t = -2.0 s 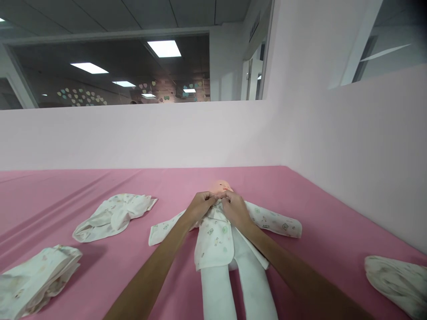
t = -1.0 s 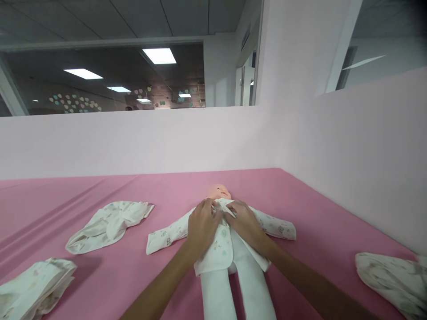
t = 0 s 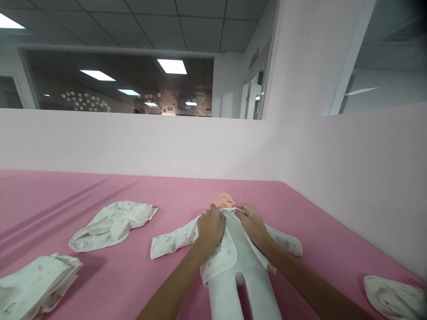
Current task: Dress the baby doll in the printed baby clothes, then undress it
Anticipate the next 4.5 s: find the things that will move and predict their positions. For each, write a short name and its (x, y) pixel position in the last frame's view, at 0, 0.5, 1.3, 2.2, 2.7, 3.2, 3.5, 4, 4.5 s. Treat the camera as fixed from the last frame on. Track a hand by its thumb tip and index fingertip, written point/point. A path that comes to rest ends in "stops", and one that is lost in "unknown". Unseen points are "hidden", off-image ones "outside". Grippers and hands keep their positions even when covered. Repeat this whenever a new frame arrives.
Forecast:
left hand: (217, 216)/(216, 214) (223, 217)/(223, 221) (227, 222)/(226, 227) (226, 218)/(221, 227) (227, 238)/(227, 239) (229, 242)/(230, 246) (229, 247)/(231, 249) (231, 266)/(239, 262) (233, 254)/(230, 260)
right hand: (236, 211)/(231, 208) (235, 214)/(229, 214) (232, 223)/(224, 228) (240, 241)/(235, 229) (249, 232)/(248, 237) (244, 238)/(244, 243) (246, 246)/(244, 249) (246, 251)/(243, 250) (245, 268)/(236, 253)

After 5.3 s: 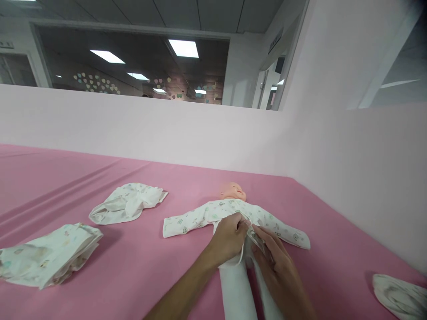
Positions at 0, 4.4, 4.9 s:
printed baby shirt: (238, 219) (287, 230) (287, 230)

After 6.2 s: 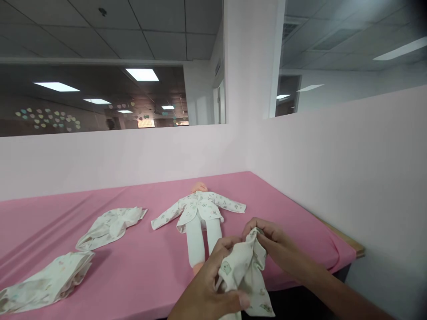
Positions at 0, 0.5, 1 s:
printed baby pants: (246, 274) (283, 302) (277, 297)
left hand: (251, 297)/(247, 243) (239, 316)/outside outside
right hand: (247, 231)/(248, 241) (290, 301)/(274, 300) (279, 266)/(269, 262)

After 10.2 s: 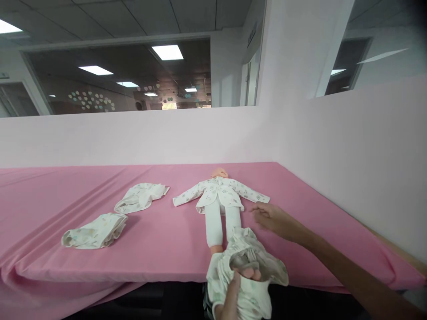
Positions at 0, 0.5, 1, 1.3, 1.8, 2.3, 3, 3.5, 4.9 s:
printed baby pants: (246, 274) (246, 275) (246, 277) (243, 278) (239, 278) (237, 272) (225, 258) (234, 266) (232, 262)
right hand: (256, 213)/(253, 221) (223, 254)/(209, 256) (224, 232)/(208, 236) (228, 234)/(216, 242) (227, 233)/(212, 241) (229, 240)/(217, 239) (237, 279)/(219, 256) (233, 248)/(225, 252) (223, 259)/(215, 234)

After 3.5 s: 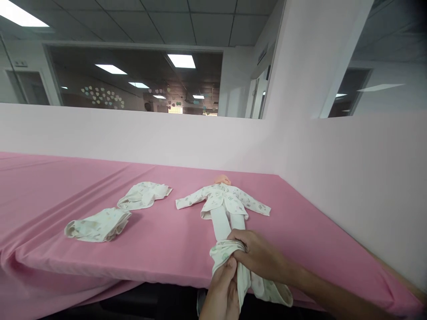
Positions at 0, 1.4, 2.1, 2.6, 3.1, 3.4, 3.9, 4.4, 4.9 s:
printed baby pants: (240, 269) (237, 266) (236, 263) (225, 255) (228, 251) (229, 248) (229, 248) (225, 247) (225, 243)
left hand: (233, 259)/(238, 247) (216, 273)/(205, 263) (215, 253)/(214, 237) (202, 256)/(201, 256) (207, 257)/(205, 252) (197, 253)/(199, 256) (203, 259)/(195, 245) (216, 257)/(200, 243) (216, 262)/(207, 253)
right hand: (240, 252)/(232, 255) (230, 261)/(222, 237) (231, 254)/(221, 234) (236, 290)/(221, 251) (238, 255)/(235, 253) (238, 255)/(232, 242) (238, 244)/(238, 245) (232, 246)/(233, 243) (248, 253)/(235, 226)

